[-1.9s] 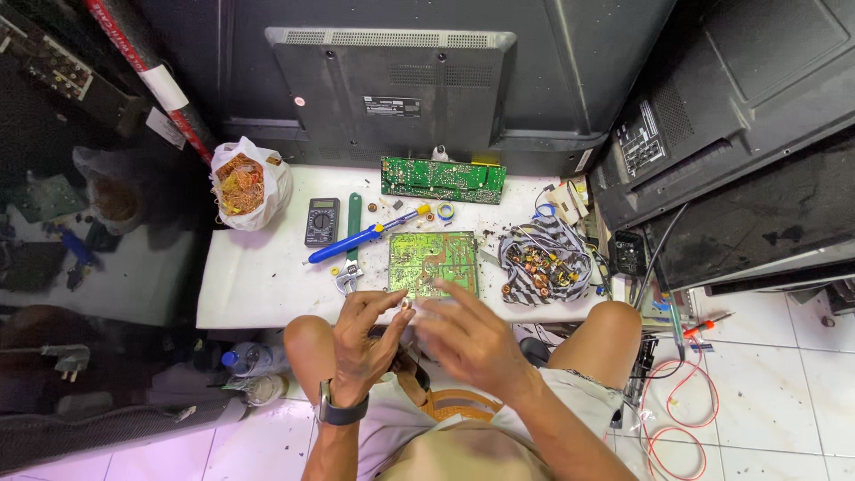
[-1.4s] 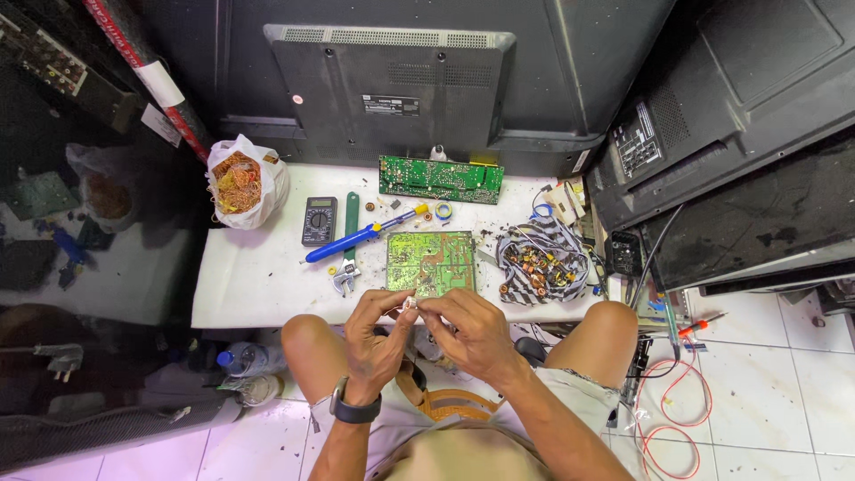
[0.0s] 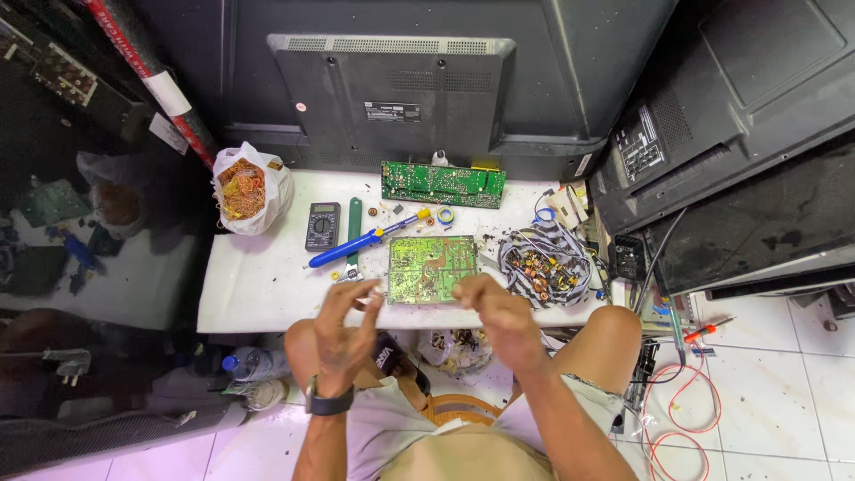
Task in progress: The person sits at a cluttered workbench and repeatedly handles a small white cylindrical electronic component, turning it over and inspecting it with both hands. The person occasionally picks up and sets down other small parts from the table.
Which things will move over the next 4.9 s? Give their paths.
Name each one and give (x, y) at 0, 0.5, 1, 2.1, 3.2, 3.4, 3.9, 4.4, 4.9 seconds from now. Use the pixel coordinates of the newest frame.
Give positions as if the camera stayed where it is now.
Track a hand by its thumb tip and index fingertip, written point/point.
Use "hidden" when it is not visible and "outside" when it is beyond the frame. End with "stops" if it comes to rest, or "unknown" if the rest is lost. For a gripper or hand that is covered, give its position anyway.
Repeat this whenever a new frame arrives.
small white ring-shaped coil component: (378, 290) (382, 296) (404, 302) (412, 301) (354, 283) (368, 289) (403, 297) (408, 300) (409, 301)
left hand: (377, 297)/(376, 279) (384, 301)/(378, 285) (409, 309)/(404, 291) (417, 305)/(411, 287) (359, 295)/(349, 279) (373, 296)/(366, 279) (402, 304)/(396, 287) (412, 308)/(406, 293) (413, 308)/(407, 292)
right hand: (483, 311)/(477, 331) (538, 271)/(531, 255) (420, 324)/(412, 308) (426, 317)/(426, 287) (534, 289)/(529, 305) (545, 261)/(543, 261) (417, 309)/(411, 293) (421, 310)/(417, 303) (421, 312)/(413, 285)

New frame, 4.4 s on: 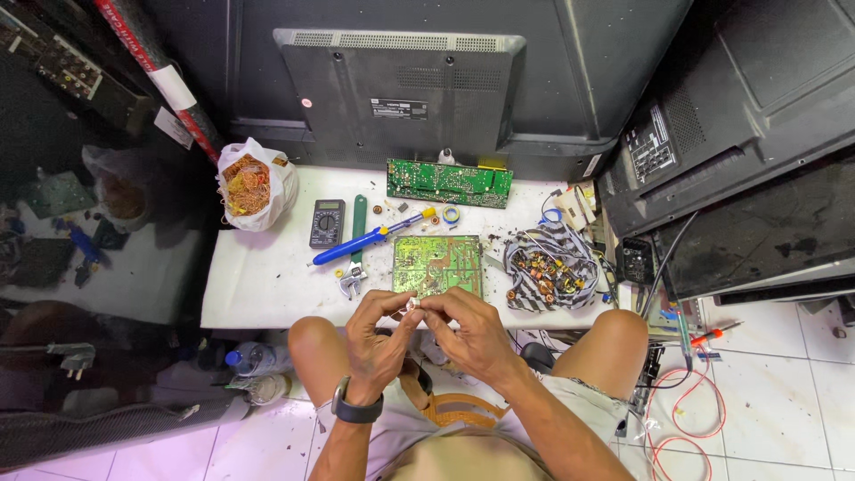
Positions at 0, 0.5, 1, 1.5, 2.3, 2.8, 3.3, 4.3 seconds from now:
small white ring-shaped coil component: (413, 303) (414, 304) (421, 310) (376, 295) (400, 289) (405, 301) stops
left hand: (417, 311)/(411, 295) (418, 311)/(412, 295) (421, 319)/(416, 301) (378, 304)/(370, 288) (405, 298)/(394, 283) (411, 308)/(403, 289) (418, 308)/(410, 294) (415, 312)/(407, 298)
right hand: (426, 313)/(423, 306) (426, 315)/(418, 288) (431, 321)/(430, 319) (544, 287)/(548, 304) (472, 398)/(489, 378) (429, 306)/(422, 300) (425, 315)/(426, 280) (424, 314)/(409, 293)

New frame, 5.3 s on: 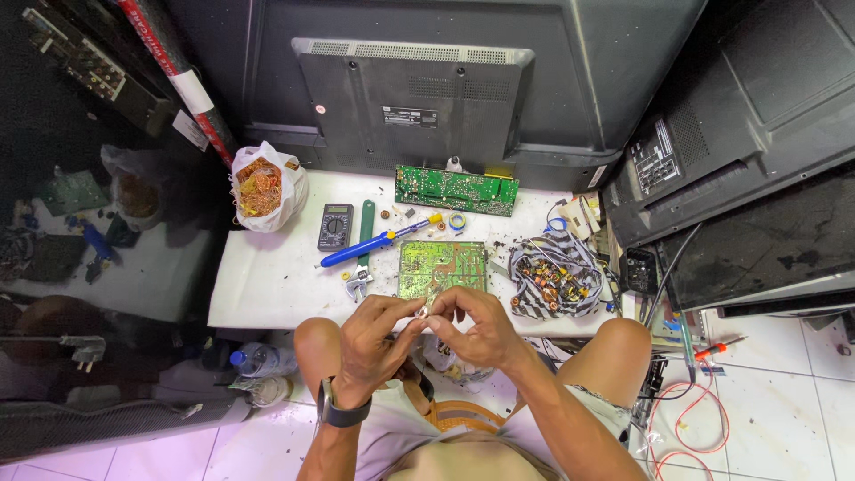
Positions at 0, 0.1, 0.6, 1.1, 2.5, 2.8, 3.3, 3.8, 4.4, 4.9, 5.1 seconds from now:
small white ring-shaped coil component: (422, 311) (422, 312) (425, 312) (393, 295) (407, 291) (404, 295) (406, 298) (410, 298) (418, 300) (405, 292) (356, 278)
left hand: (421, 319)/(418, 300) (421, 321)/(420, 302) (425, 318)/(428, 299) (396, 301)/(393, 285) (411, 298)/(401, 285) (407, 304)/(399, 289) (412, 304)/(402, 289) (415, 306)/(405, 289) (419, 306)/(411, 292) (409, 300)/(403, 284) (360, 286)/(352, 271)
right hand: (430, 320)/(435, 318) (428, 323)/(434, 320) (436, 324)/(436, 326) (491, 324)/(502, 333) (503, 358)/(493, 345) (423, 306)/(420, 292) (419, 305)/(408, 302) (423, 306)/(415, 284) (441, 313)/(439, 317) (543, 324)/(525, 338) (609, 316)/(590, 327)

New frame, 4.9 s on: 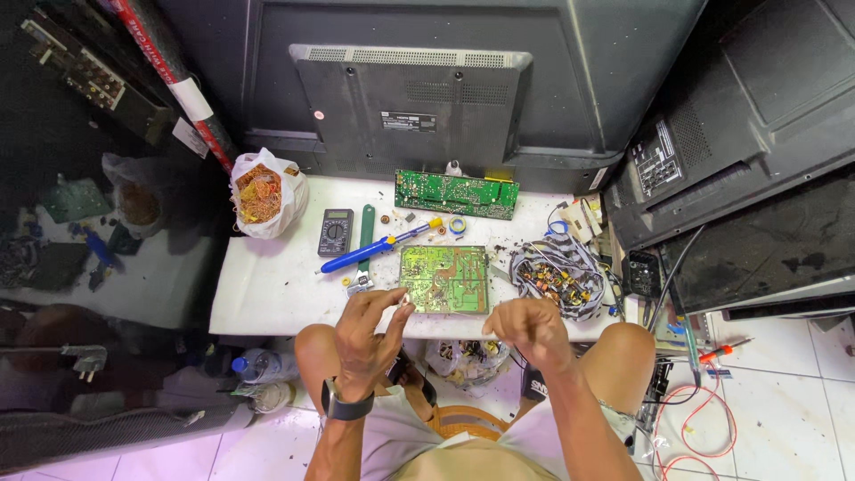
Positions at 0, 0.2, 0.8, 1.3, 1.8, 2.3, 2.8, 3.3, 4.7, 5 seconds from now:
small white ring-shaped coil component: (405, 298) (356, 284) (397, 293) (407, 297) (407, 300) (420, 303) (398, 292) (376, 290) (416, 301) (406, 299)
left hand: (409, 305)/(403, 290) (360, 292)/(351, 277) (404, 300)/(393, 288) (409, 306)/(399, 291) (412, 306)/(402, 294) (420, 311)/(416, 296) (401, 298)/(395, 285) (382, 296)/(371, 282) (423, 308)/(408, 292) (414, 304)/(400, 289)
right hand: (545, 330)/(527, 343) (612, 322)/(592, 333) (428, 349)/(426, 337) (422, 304)/(416, 300) (422, 311)/(406, 291) (429, 303)/(426, 314) (548, 308)/(532, 330) (602, 261)/(608, 248) (415, 307)/(409, 308) (417, 307)/(414, 306)

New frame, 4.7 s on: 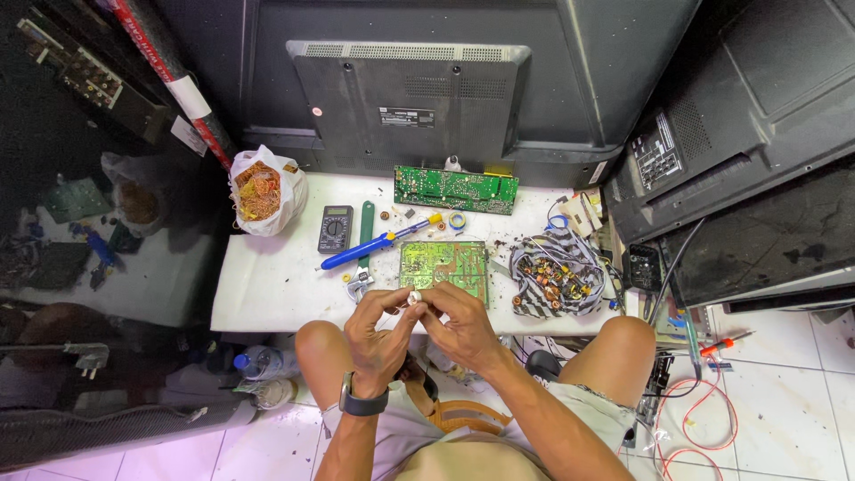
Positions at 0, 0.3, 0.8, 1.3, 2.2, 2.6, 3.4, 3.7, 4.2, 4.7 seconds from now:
small white ring-shaped coil component: (415, 297) (405, 295) (408, 295) (409, 297) (424, 302) (423, 303) (365, 285) (388, 289) (410, 294) (418, 299)
left hand: (422, 304)/(408, 288) (414, 300)/(400, 285) (416, 301)/(403, 287) (416, 302)/(403, 289) (421, 305)/(419, 295) (423, 305)/(421, 296) (370, 292)/(362, 280) (394, 294)/(382, 281) (416, 302)/(406, 289) (418, 303)/(412, 288)
right hand: (415, 303)/(409, 304) (417, 303)/(413, 301) (422, 304)/(418, 304) (430, 302)/(415, 292) (421, 313)/(432, 308) (436, 305)/(438, 314) (675, 254)/(671, 252) (572, 249)/(601, 235) (430, 314)/(418, 295) (433, 302)/(414, 297)

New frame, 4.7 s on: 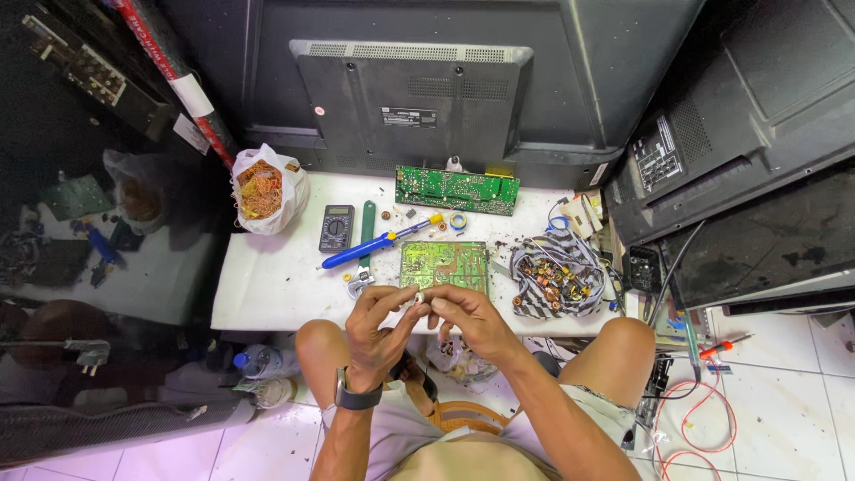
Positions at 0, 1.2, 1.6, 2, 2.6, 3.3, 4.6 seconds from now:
small white ring-shaped coil component: (419, 298) (422, 298) (420, 296) (426, 299) (425, 300) (357, 279) (413, 281)
left hand: (420, 302)/(414, 287) (425, 303)/(420, 291) (423, 302)/(417, 292) (430, 304)/(425, 295) (426, 304)/(424, 288) (357, 287)/(360, 273) (407, 287)/(416, 274)
right hand: (434, 301)/(415, 296) (433, 303)/(431, 299) (439, 306)/(428, 301) (438, 301)/(436, 286) (440, 299)/(433, 297) (641, 260)/(626, 290) (428, 293)/(422, 286)

